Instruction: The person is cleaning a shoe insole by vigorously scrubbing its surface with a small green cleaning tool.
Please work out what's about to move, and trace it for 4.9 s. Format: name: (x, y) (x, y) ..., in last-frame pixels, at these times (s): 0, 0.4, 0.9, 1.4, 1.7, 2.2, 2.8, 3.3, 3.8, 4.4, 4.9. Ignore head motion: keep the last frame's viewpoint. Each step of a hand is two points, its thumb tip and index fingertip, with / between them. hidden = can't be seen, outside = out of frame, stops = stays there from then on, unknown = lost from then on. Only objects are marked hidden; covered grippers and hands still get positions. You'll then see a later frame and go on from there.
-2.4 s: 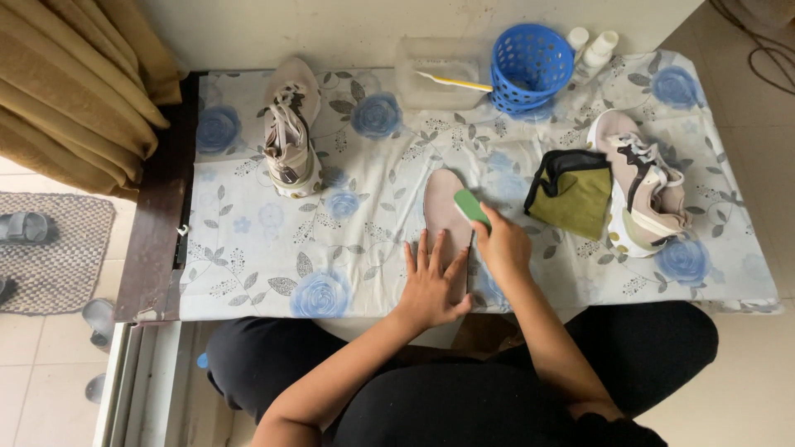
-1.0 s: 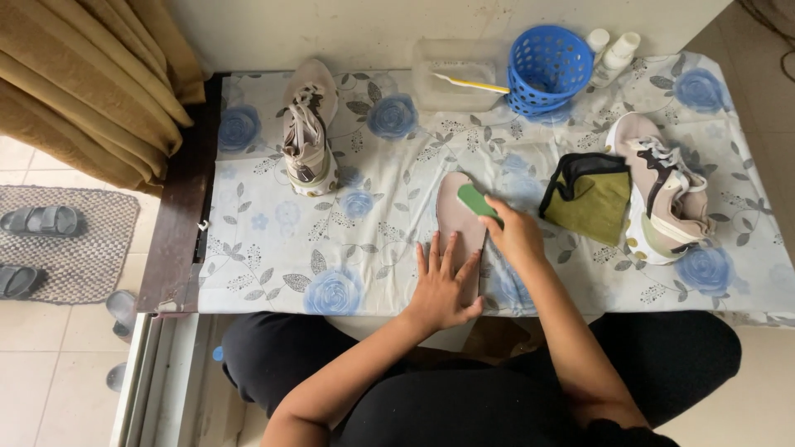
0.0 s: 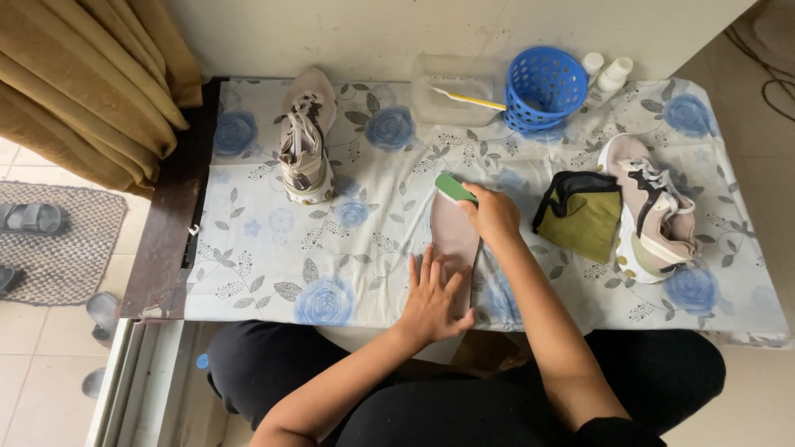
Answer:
green scrubbing brush: (455, 189) (451, 222) (447, 245) (444, 242) (454, 195) (463, 218) (471, 208) (486, 249) (472, 221) (469, 210) (484, 161)
left hand: (472, 316)/(466, 271) (473, 315)/(450, 288) stops
right hand: (465, 204)/(465, 185) (463, 239)/(464, 219) (457, 265)/(458, 245) (454, 263)/(451, 240) (462, 211)/(464, 194) (470, 234)/(468, 215) (477, 224)/(482, 206) (490, 267)/(496, 245) (477, 240)/(482, 220) (475, 231)/(478, 208) (488, 178)/(495, 158)

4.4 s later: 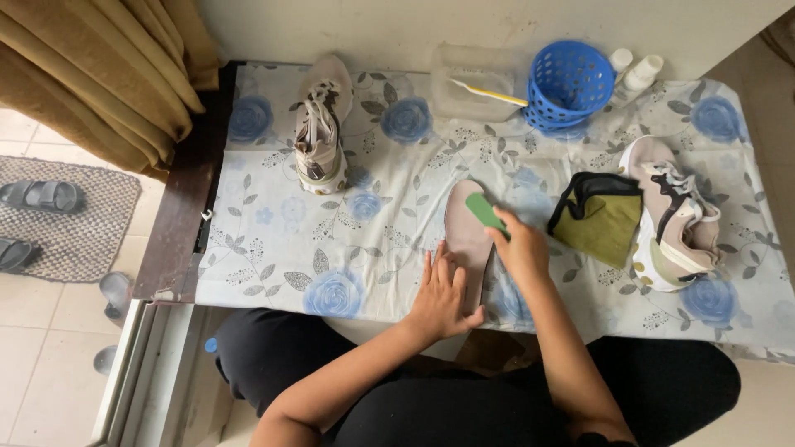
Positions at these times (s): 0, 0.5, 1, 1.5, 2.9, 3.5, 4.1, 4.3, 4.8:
green scrubbing brush: (484, 211) (503, 161) (509, 178) (523, 212) (491, 103) (465, 182) (463, 177) (460, 215) (454, 186)
left hand: (482, 314)/(460, 284) (482, 311)/(460, 284) (482, 311)/(460, 283) (481, 309)/(461, 281) (483, 290)/(460, 256) (485, 293)/(469, 246) (485, 291)/(456, 263) stops
right hand: (489, 232)/(494, 209) (506, 179)/(515, 160) (518, 196)/(522, 183) (532, 209)/(531, 233) (496, 117)/(501, 107) (472, 200)/(472, 192) (469, 193)/(467, 185) (466, 236)/(464, 227) (461, 207)/(455, 194)

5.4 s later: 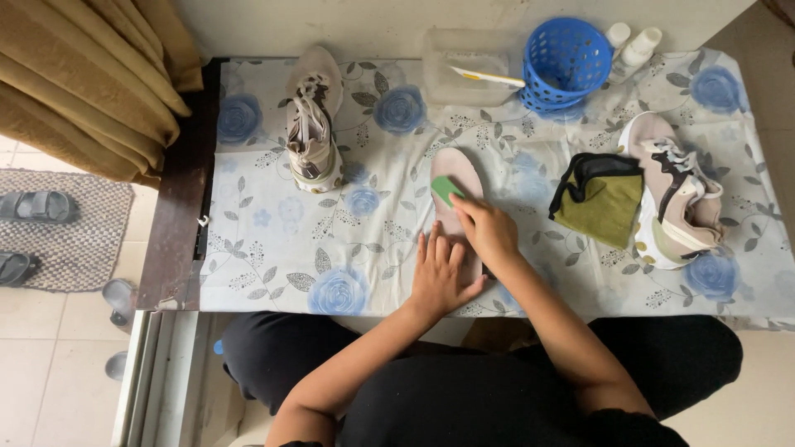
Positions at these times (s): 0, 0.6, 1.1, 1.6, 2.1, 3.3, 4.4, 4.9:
green scrubbing brush: (447, 192) (446, 185) (447, 157) (452, 163) (456, 187) (478, 211) (490, 224) (480, 168)
left hand: (487, 282)/(457, 259) (486, 282)/(458, 257) (487, 281)/(458, 258) (485, 284)/(458, 257) (485, 285)/(467, 246) (487, 287)/(472, 243) stops
right hand: (458, 215)/(448, 200) (457, 208)/(446, 191) (457, 177)/(449, 165) (462, 181)/(454, 170) (468, 207)/(458, 193) (485, 229)/(486, 221) (496, 246)/(495, 236) (486, 185)/(486, 179)

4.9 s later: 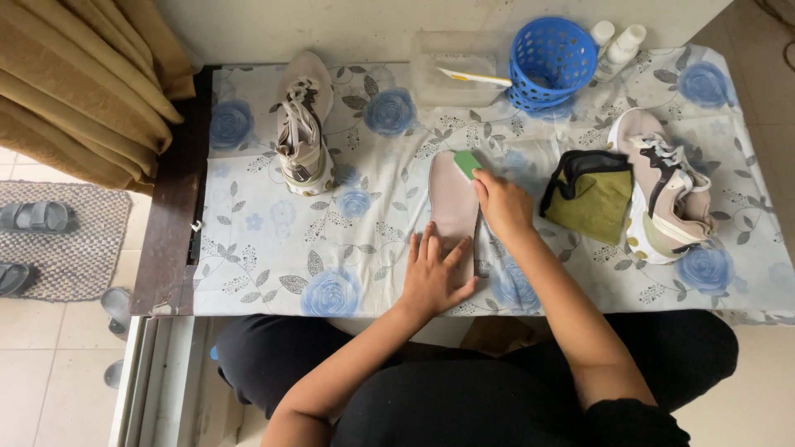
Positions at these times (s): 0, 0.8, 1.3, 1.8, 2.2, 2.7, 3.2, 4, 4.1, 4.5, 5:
green scrubbing brush: (468, 166) (463, 209) (455, 179) (451, 158) (445, 190) (444, 213) (443, 210) (448, 214) (453, 181) (454, 224) (465, 179)
right hand: (475, 183)/(476, 177) (468, 234)/(468, 220) (457, 201)/(458, 189) (457, 175)/(457, 168) (453, 209)/(451, 198) (453, 235)/(450, 224) (452, 231)/(447, 221) (458, 233)/(454, 222) (461, 198)/(459, 189) (465, 244)/(460, 233) (472, 194)/(469, 186)

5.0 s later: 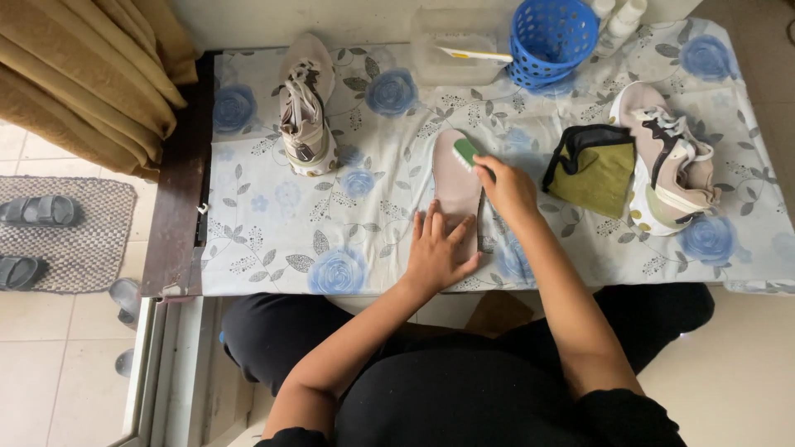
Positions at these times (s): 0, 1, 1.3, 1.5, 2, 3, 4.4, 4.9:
green scrubbing brush: (468, 155) (474, 203) (485, 106) (489, 36) (459, 49) (467, 192) (459, 158) (467, 188)
left hand: (482, 257)/(472, 219) (481, 259)/(454, 213) (480, 258)/(455, 211) (481, 258)/(466, 212) (480, 258)/(455, 233) (475, 254)/(451, 214) (482, 253)/(440, 204) (445, 302)/(466, 228)
right hand: (475, 170)/(472, 163) (479, 223)/(482, 210) (489, 121)/(489, 106) (499, 57)/(498, 37) (488, 56)/(476, 61) (477, 211)/(478, 201) (465, 172)/(462, 167) (474, 209)/(470, 194)

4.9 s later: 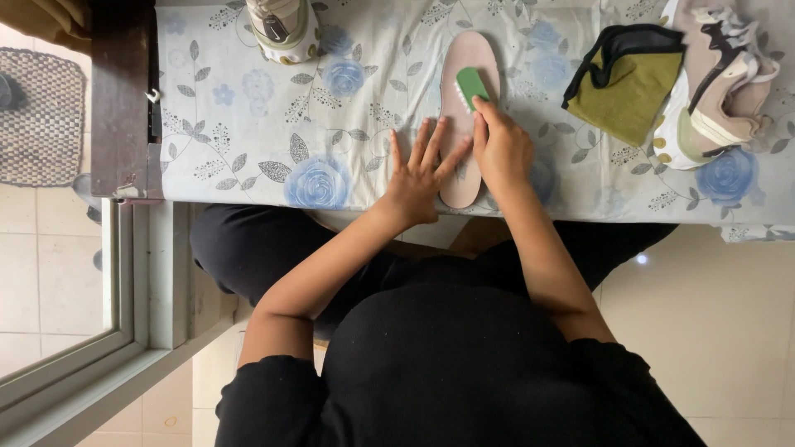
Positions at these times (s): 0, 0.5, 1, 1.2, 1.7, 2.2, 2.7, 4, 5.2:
green scrubbing brush: (472, 89) (471, 78) (460, 115) (469, 40) (450, 91) (454, 132) (457, 132) (482, 136) (488, 124)
left hand: (433, 220)/(465, 139) (433, 218)/(464, 147) (434, 214)/(459, 152) (435, 215)/(462, 153) (436, 204)/(449, 165) (436, 209)/(452, 163) stops
right hand: (477, 117)/(475, 97) (470, 102)/(469, 84) (464, 145)/(461, 126) (471, 64)/(471, 51) (454, 118)/(450, 101) (461, 157)/(456, 140) (461, 158)/(453, 141) (482, 164)/(482, 144) (488, 153)/(489, 130)

